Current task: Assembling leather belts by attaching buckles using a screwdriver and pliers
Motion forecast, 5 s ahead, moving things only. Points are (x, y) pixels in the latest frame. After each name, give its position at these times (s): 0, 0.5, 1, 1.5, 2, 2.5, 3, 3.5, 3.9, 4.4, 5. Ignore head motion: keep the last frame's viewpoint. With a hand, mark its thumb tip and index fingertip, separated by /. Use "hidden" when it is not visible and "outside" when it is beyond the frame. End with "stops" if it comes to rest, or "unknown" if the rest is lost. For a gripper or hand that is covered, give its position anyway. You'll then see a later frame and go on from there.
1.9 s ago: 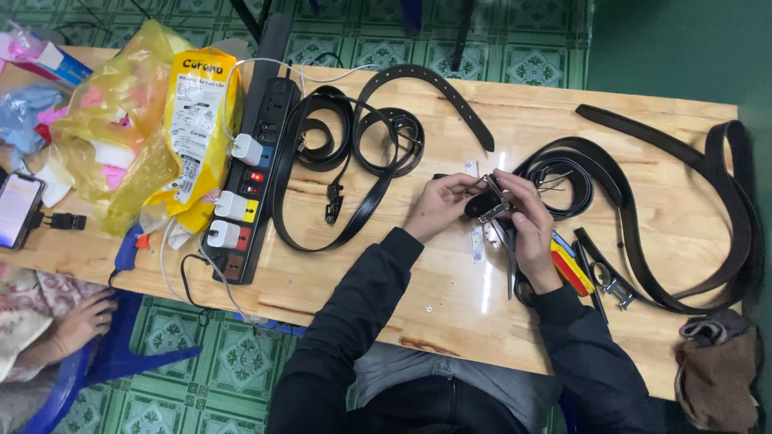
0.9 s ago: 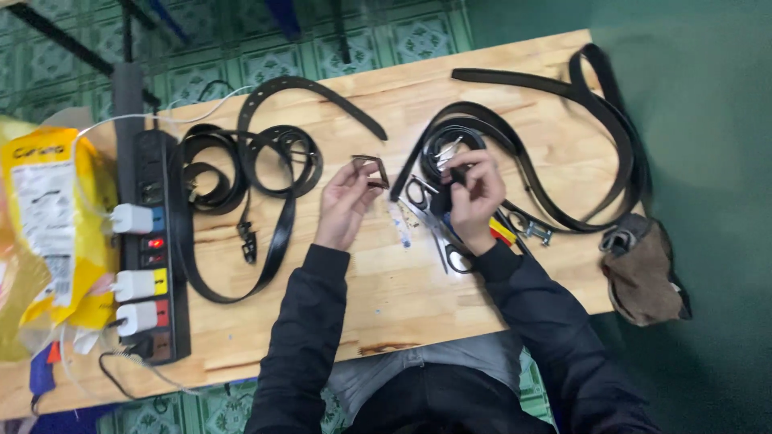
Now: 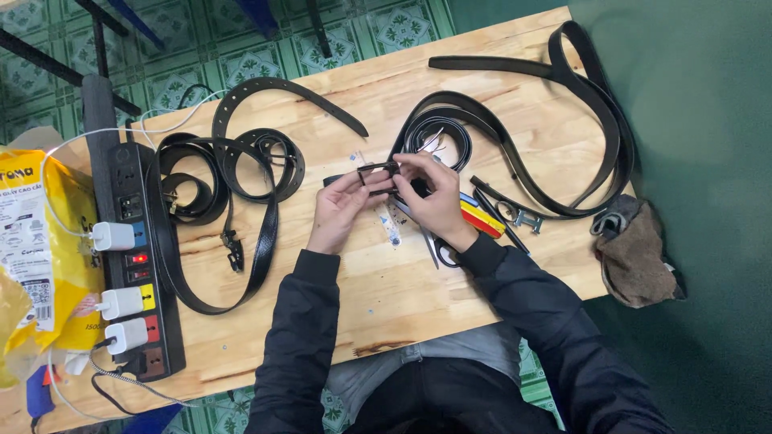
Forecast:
rectangular metal pin buckle: (379, 178) (377, 180) (382, 190) (382, 183) (380, 176) (367, 178) (353, 184) (350, 185) (362, 188) (364, 187) (371, 183)
rounded black leather tab: (417, 187) (415, 192) (417, 195) (421, 192) (422, 191) (412, 197) (411, 200) (407, 202) (408, 201) hidden hidden
left hand: (372, 188)/(377, 164) (372, 188)/(349, 156) (368, 186)/(352, 165) (368, 188)/(359, 164) (372, 191)/(364, 166) (371, 189)/(360, 164) (353, 177)/(345, 162) (352, 175)/(341, 155) (367, 185)/(353, 158) (371, 188)/(360, 164) (357, 182)/(356, 166)
right hand: (397, 175)/(396, 155) (396, 174)/(390, 162) (398, 175)/(387, 170) (400, 170)/(392, 165) (401, 175)/(396, 156) (377, 199)/(378, 164) (377, 197)/(373, 174) (371, 207)/(371, 182) (383, 191)/(378, 190) (379, 189)/(379, 189) (390, 184)/(386, 185)

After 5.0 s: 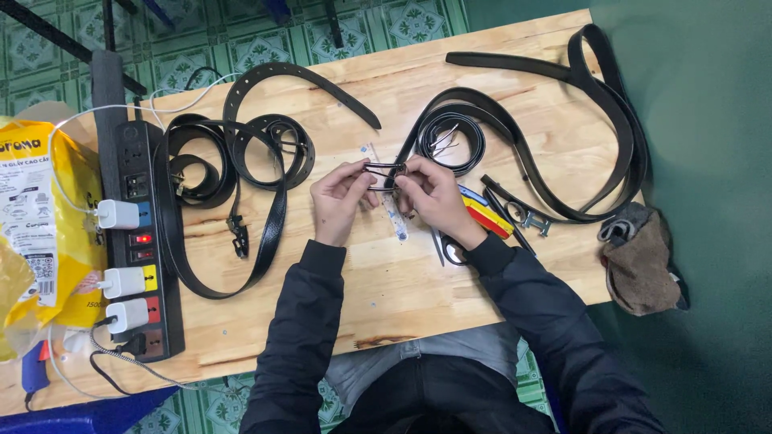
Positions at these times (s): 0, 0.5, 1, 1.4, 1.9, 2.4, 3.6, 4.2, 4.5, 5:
rectangular metal pin buckle: (384, 177) (384, 169) (387, 169) (387, 173) (375, 170) (355, 172) (349, 171) (357, 177) (350, 173) (343, 174)
rounded black leather tab: hidden hidden hidden hidden hidden (417, 181) (404, 180) (444, 172) (418, 189) (369, 188)
left hand: (369, 175)/(369, 159) (364, 170)/(367, 162) (367, 170)/(369, 163) (370, 174)/(370, 165) (358, 165)/(362, 161) (342, 161)/(345, 151) (396, 188)/(392, 163) (364, 191)/(356, 142) (362, 185)/(349, 146) (367, 182)/(383, 163)
right hand: (401, 180)/(398, 180) (404, 174)/(397, 173) (403, 178)/(397, 173) (402, 179)/(399, 177) (399, 178)/(396, 165) (428, 157)/(418, 158) (420, 169)/(411, 158) (467, 144)/(455, 135) (432, 162)/(426, 151) (390, 195)/(383, 189)

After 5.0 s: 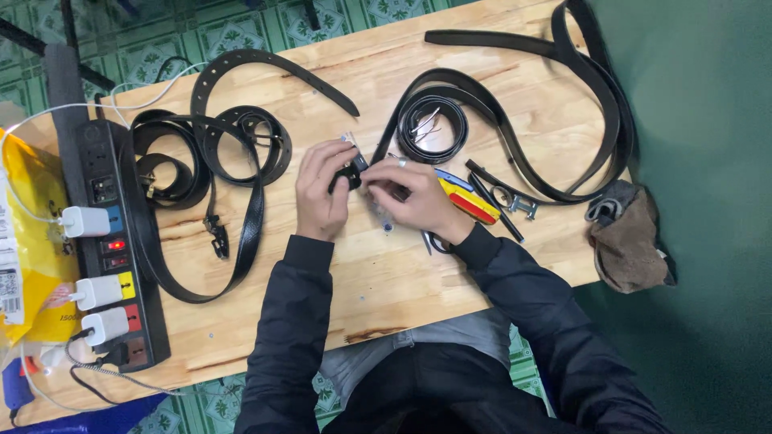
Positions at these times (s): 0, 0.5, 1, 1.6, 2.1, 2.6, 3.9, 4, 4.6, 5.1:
rounded black leather tab: (346, 178) (354, 183) (348, 187) (357, 185) (357, 188) (347, 194) stops
small silver buckle clamp: (523, 205) (523, 205) (523, 205) (523, 205) (523, 205) (523, 205) (527, 214) (531, 217) (565, 216) (556, 214)
black belt keeper loop: (359, 162) (341, 155) stops
left hand: (343, 172)/(360, 151) (360, 172)/(362, 168) (350, 159)/(355, 154) (366, 166)/(367, 152) (366, 168)/(366, 153) (365, 172)/(365, 157) (362, 171)/(363, 156) (362, 172)/(363, 157) (363, 172)/(364, 157) (349, 165)/(358, 156)
right hand: (369, 185)/(361, 178) (388, 175)/(380, 172) (378, 198)/(375, 201) (382, 201)/(378, 200) (435, 192)/(428, 180) (548, 226)/(545, 213) (539, 222)/(541, 218) (538, 224)/(550, 210) (566, 215)/(573, 217) (553, 212)/(562, 204)

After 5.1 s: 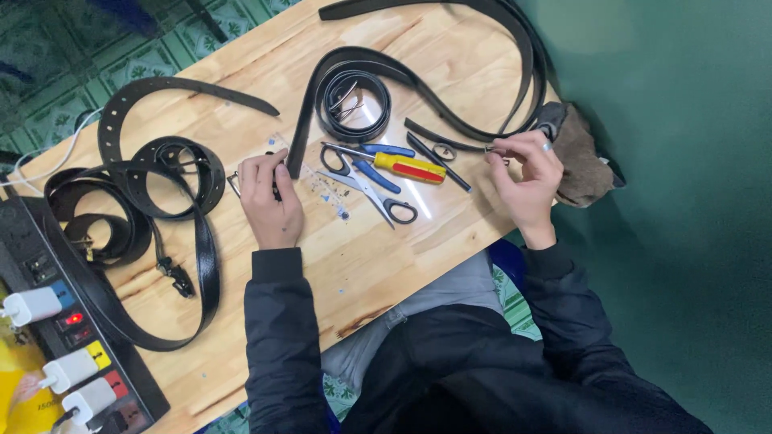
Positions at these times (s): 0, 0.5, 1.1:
small silver buckle clamp: (496, 151) (403, 212) (397, 199)
left hand: (277, 164)/(285, 152) (398, 212)/(395, 191) (394, 206)/(393, 203)
right hand: (490, 150)/(495, 139) (413, 213)/(410, 210) (443, 177)/(440, 176)

